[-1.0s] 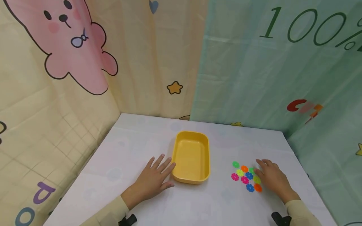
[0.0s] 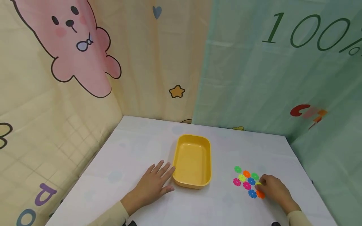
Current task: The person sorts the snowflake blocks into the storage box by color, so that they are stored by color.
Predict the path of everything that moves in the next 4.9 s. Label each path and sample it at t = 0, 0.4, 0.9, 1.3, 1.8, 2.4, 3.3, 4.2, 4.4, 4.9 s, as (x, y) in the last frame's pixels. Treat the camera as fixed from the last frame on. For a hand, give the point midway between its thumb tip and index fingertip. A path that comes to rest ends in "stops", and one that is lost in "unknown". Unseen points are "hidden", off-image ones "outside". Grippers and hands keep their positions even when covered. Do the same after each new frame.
yellow snowflake block: (259, 184) (258, 185) (245, 162) (228, 150) (208, 143) (192, 143) (185, 148) stops
left hand: (173, 180) (172, 180) (174, 181) (174, 180) (178, 176) stops
right hand: (258, 189) (257, 183) (246, 161) (229, 149) (210, 142) (193, 142) (187, 150) (193, 141) (203, 142) (231, 156)

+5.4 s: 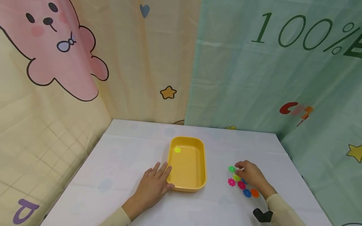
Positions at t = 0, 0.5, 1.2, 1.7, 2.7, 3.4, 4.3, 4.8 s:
yellow snowflake block: (236, 178) (236, 178) (236, 178) (236, 178) (237, 182) (235, 176) (217, 156) (201, 148)
right hand: (235, 171) (234, 174) (234, 179) (236, 179) (235, 184) (236, 174) (219, 153) (204, 146)

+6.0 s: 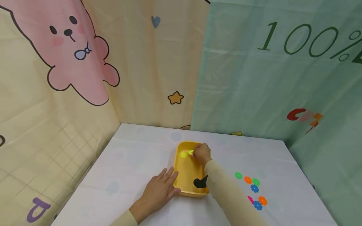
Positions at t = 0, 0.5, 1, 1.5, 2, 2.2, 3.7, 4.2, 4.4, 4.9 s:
right hand: (193, 152) (192, 153) (193, 152) (192, 152) (196, 147) (202, 145) (253, 168) (255, 179) (256, 181) (257, 184)

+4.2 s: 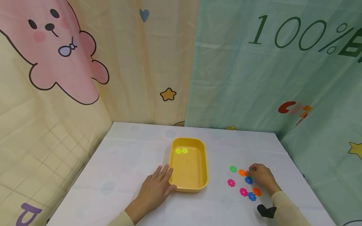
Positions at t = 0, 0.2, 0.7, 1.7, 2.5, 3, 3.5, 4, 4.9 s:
green snowflake block: (250, 173) (250, 173) (250, 174) (248, 169) (239, 159) (232, 156) (217, 149) (204, 146) (187, 146)
right hand: (249, 173) (249, 175) (250, 177) (251, 168) (241, 157) (234, 154) (218, 147) (206, 144) (189, 145)

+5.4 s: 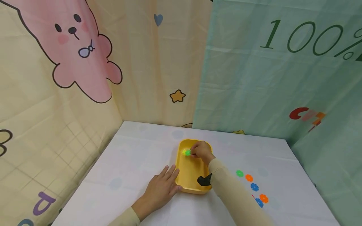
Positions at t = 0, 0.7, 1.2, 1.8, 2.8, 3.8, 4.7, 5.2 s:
right hand: (190, 152) (186, 157) (186, 157) (197, 149) (225, 149) (242, 164) (238, 172) (237, 175)

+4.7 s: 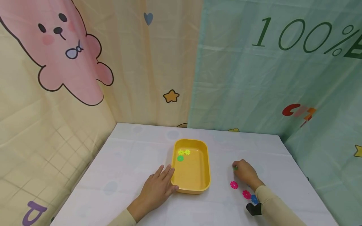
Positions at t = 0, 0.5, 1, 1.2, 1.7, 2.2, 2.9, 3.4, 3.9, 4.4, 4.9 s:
green snowflake block: (236, 168) (236, 168) (229, 168) (227, 164) (219, 152) (208, 147) (196, 149) (191, 156) (189, 159) stops
right hand: (233, 171) (233, 173) (230, 166) (228, 161) (220, 149) (210, 145) (197, 148) (192, 155) (189, 158) (189, 159) (189, 153)

